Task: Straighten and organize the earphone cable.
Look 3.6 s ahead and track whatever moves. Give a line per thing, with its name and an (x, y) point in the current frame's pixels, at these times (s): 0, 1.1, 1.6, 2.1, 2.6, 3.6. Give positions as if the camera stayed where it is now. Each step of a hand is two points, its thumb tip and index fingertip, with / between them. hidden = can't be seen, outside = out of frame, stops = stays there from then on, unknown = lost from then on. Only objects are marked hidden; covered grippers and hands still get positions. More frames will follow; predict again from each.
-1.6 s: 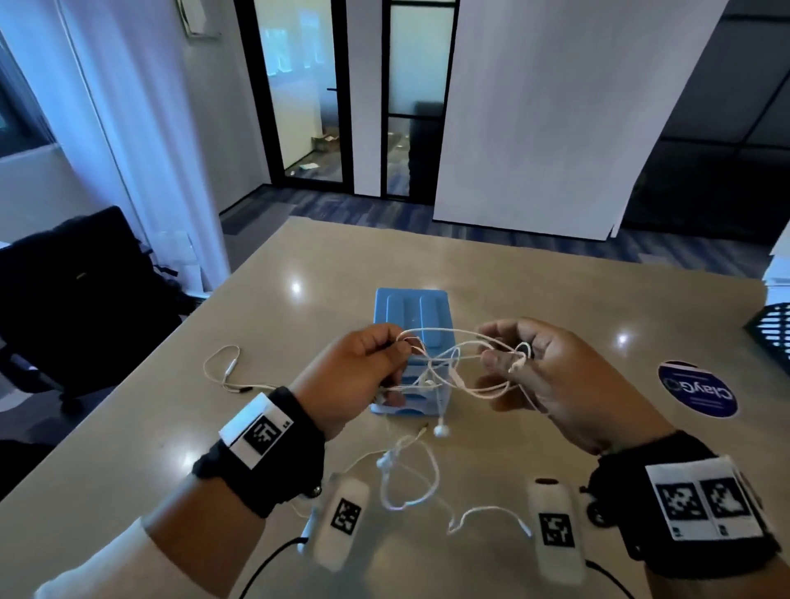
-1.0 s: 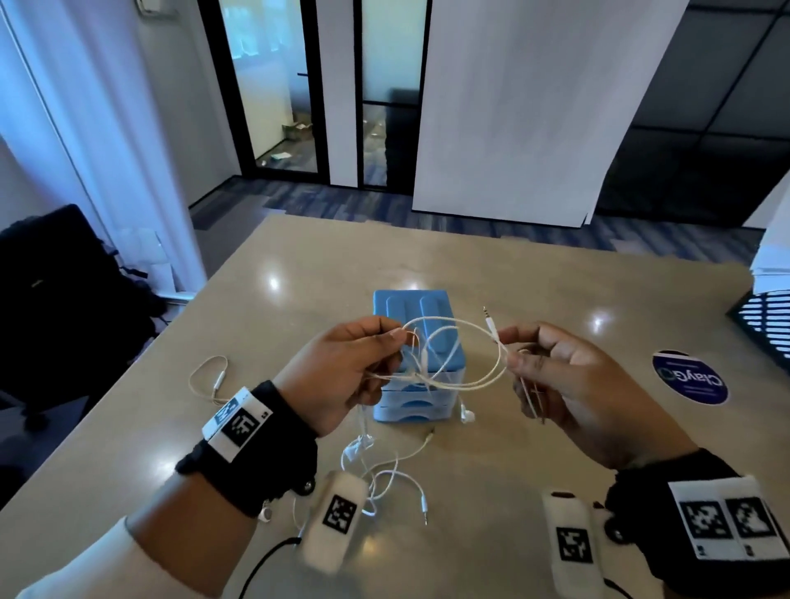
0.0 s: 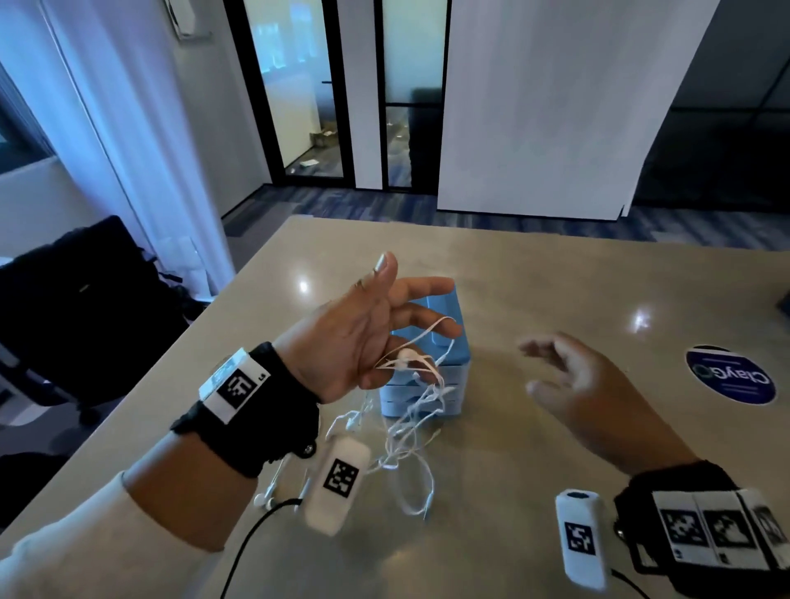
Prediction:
white wired earphones: (417, 389) (523, 381) (523, 328) (510, 322) (476, 392) (524, 276)
white wired earphones: (405, 451) (363, 407) (338, 351) (338, 338) (393, 419) (390, 449)
left hand: (398, 258)/(454, 289) (370, 358)/(380, 363) (318, 279)/(335, 276) (297, 264)/(307, 268) (397, 326)/(408, 337) (389, 448)/(394, 455)
right hand: (520, 386)/(514, 350) (561, 364)/(550, 383) (634, 324)/(593, 353) (610, 323)/(573, 361) (503, 344)/(496, 353) (585, 188)/(582, 213)

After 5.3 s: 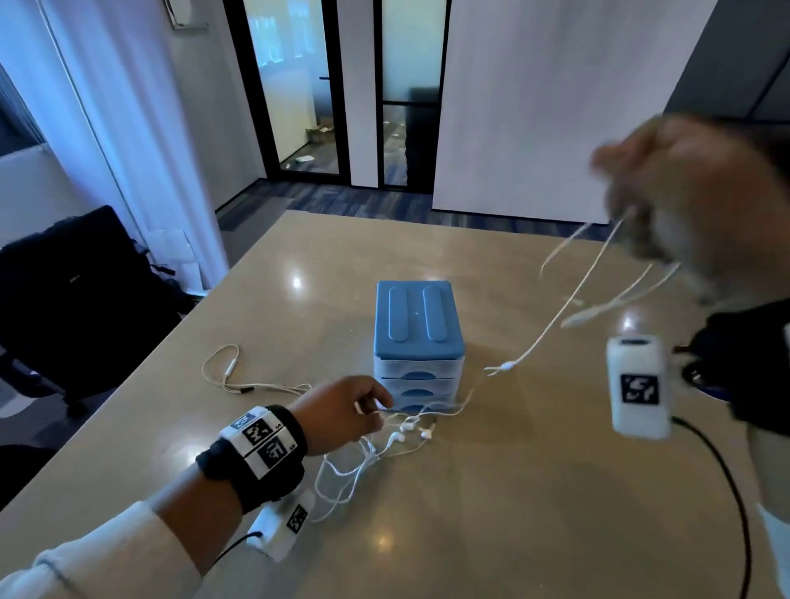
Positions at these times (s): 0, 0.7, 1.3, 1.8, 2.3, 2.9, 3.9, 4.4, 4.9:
white wired earphones: hidden (439, 407) (476, 374) (469, 351) (462, 378) (423, 447) (490, 365) (466, 368) (575, 337)
white wired earphones: hidden (396, 426) (395, 407) (395, 416) (366, 369) (368, 333) (325, 309) (420, 404) (401, 413)

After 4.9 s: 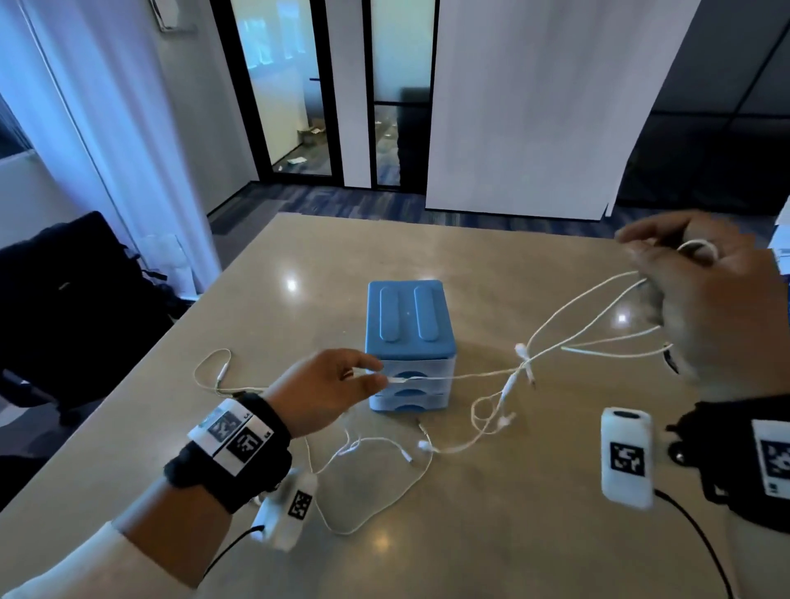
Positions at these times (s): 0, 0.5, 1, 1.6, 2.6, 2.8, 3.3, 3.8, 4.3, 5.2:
white wired earphones: (562, 333) (539, 372) (474, 366) (420, 308) (372, 324) (391, 347) (410, 393) (392, 396) (394, 332) (408, 314)
white wired earphones: (389, 414) (384, 483) (384, 483) (384, 483) (527, 442) (522, 455) (515, 450) stops
left hand: (385, 373)/(383, 368) (410, 416)/(413, 383) (456, 380)/(463, 388) (359, 280)/(365, 320) (335, 227)/(348, 265) (378, 268)/(393, 308) (415, 299)/(416, 372) (393, 321)/(412, 377) (373, 302)/(398, 321) (406, 208)/(418, 210)
right hand: (636, 240)/(626, 239) (540, 304)/(518, 309) (509, 339)/(468, 302) (448, 289)/(434, 270) (550, 414)/(545, 419) (534, 445)/(526, 442) (414, 400)/(405, 362) (398, 382)/(413, 361) (449, 352)/(448, 361) (429, 411)/(437, 391)

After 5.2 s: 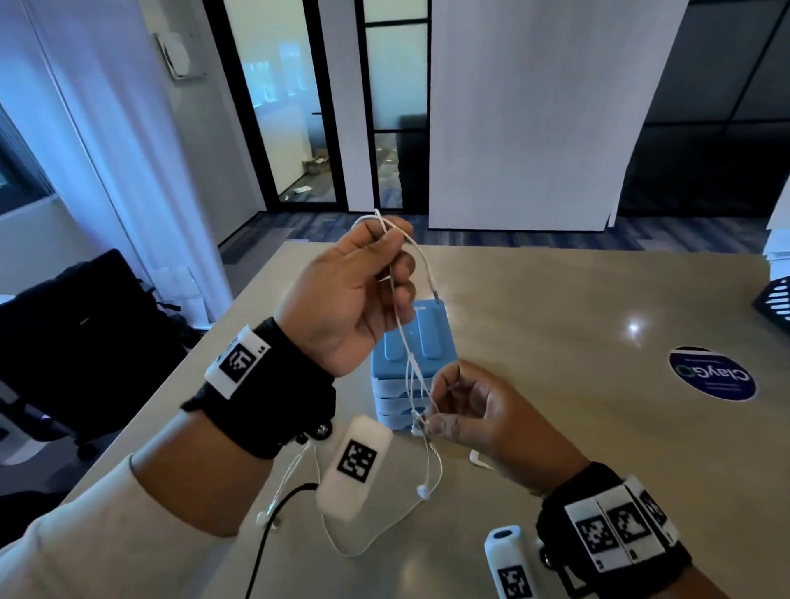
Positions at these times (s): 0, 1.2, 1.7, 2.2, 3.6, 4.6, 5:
white wired earphones: (405, 333) (436, 370) (428, 384) (414, 380) (410, 382) (409, 368) (420, 353)
left hand: (398, 237)/(407, 238) (440, 351)/(421, 362) (410, 373)/(363, 353) (401, 370)/(350, 345) (383, 381)/(360, 357) (381, 363)/(355, 338) (405, 328)/(370, 304)
right hand: (431, 426)/(438, 407) (474, 350)/(470, 328) (491, 385)/(483, 367) (459, 387)/(458, 391) (435, 387)/(433, 394) (459, 412)/(449, 392) (434, 370)/(435, 372)

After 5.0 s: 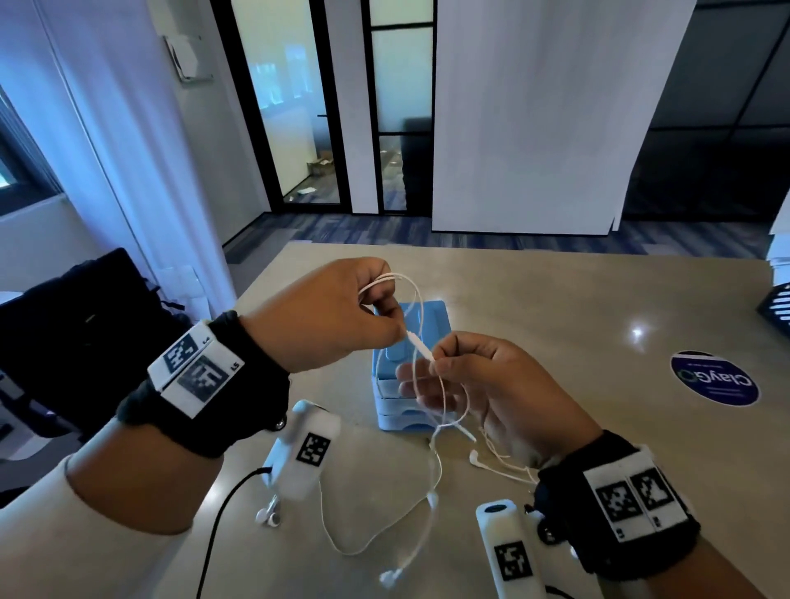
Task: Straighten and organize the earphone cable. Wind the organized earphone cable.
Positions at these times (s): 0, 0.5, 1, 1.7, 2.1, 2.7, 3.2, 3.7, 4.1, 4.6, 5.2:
white wired earphones: (420, 352) (401, 331) (391, 326) (382, 290) (406, 360) (433, 357) (438, 445) (466, 442) (406, 364) (425, 393) (406, 378)
left hand: (405, 327)/(371, 303) (369, 299)/(337, 279) (347, 279)/(318, 260) (330, 215)/(288, 191) (419, 282)/(398, 300) (434, 322)/(442, 339) (402, 356)/(384, 376) (366, 316)/(385, 300) (351, 284)/(370, 275) (413, 391)/(434, 405) (399, 373)/(414, 375)
right hand: (434, 369)/(434, 372) (499, 398)/(515, 423) (495, 430)/(505, 450) (465, 465)/(471, 488) (500, 429)/(489, 440) (445, 349)/(463, 322) (477, 375)/(472, 342) (473, 339)/(464, 350) (426, 384)/(419, 396) (460, 362)/(458, 371) (423, 400)/(430, 411)

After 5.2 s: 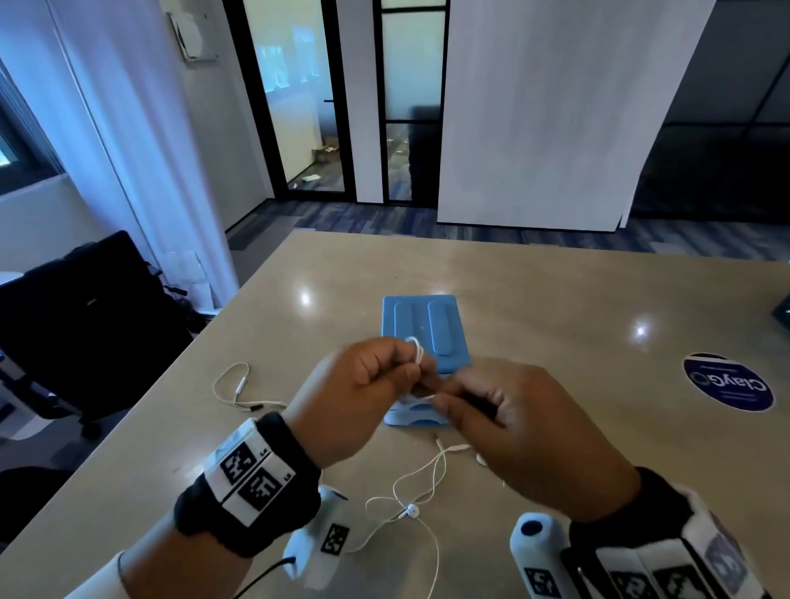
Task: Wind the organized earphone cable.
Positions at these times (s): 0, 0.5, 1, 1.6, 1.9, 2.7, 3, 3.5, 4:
white wired earphones: (420, 377) (400, 361) (425, 403) (425, 404) (431, 402) (421, 397) (376, 338) (426, 404) (430, 368)
left hand: (411, 371)/(428, 373) (377, 328)/(397, 317) (418, 400)/(444, 409) (421, 396)/(438, 398) (427, 391)/(452, 401) (419, 369)/(443, 388) (360, 309)/(383, 299) (434, 389)/(450, 413) (408, 328)/(428, 345)
right hand: (438, 401)/(445, 412) (422, 424)/(410, 408) (458, 372)/(451, 370) (441, 402)/(436, 409) (461, 374)/(450, 368) (462, 371)/(457, 373) (410, 431)/(391, 417) (461, 363)/(457, 363) (443, 371)/(422, 373)

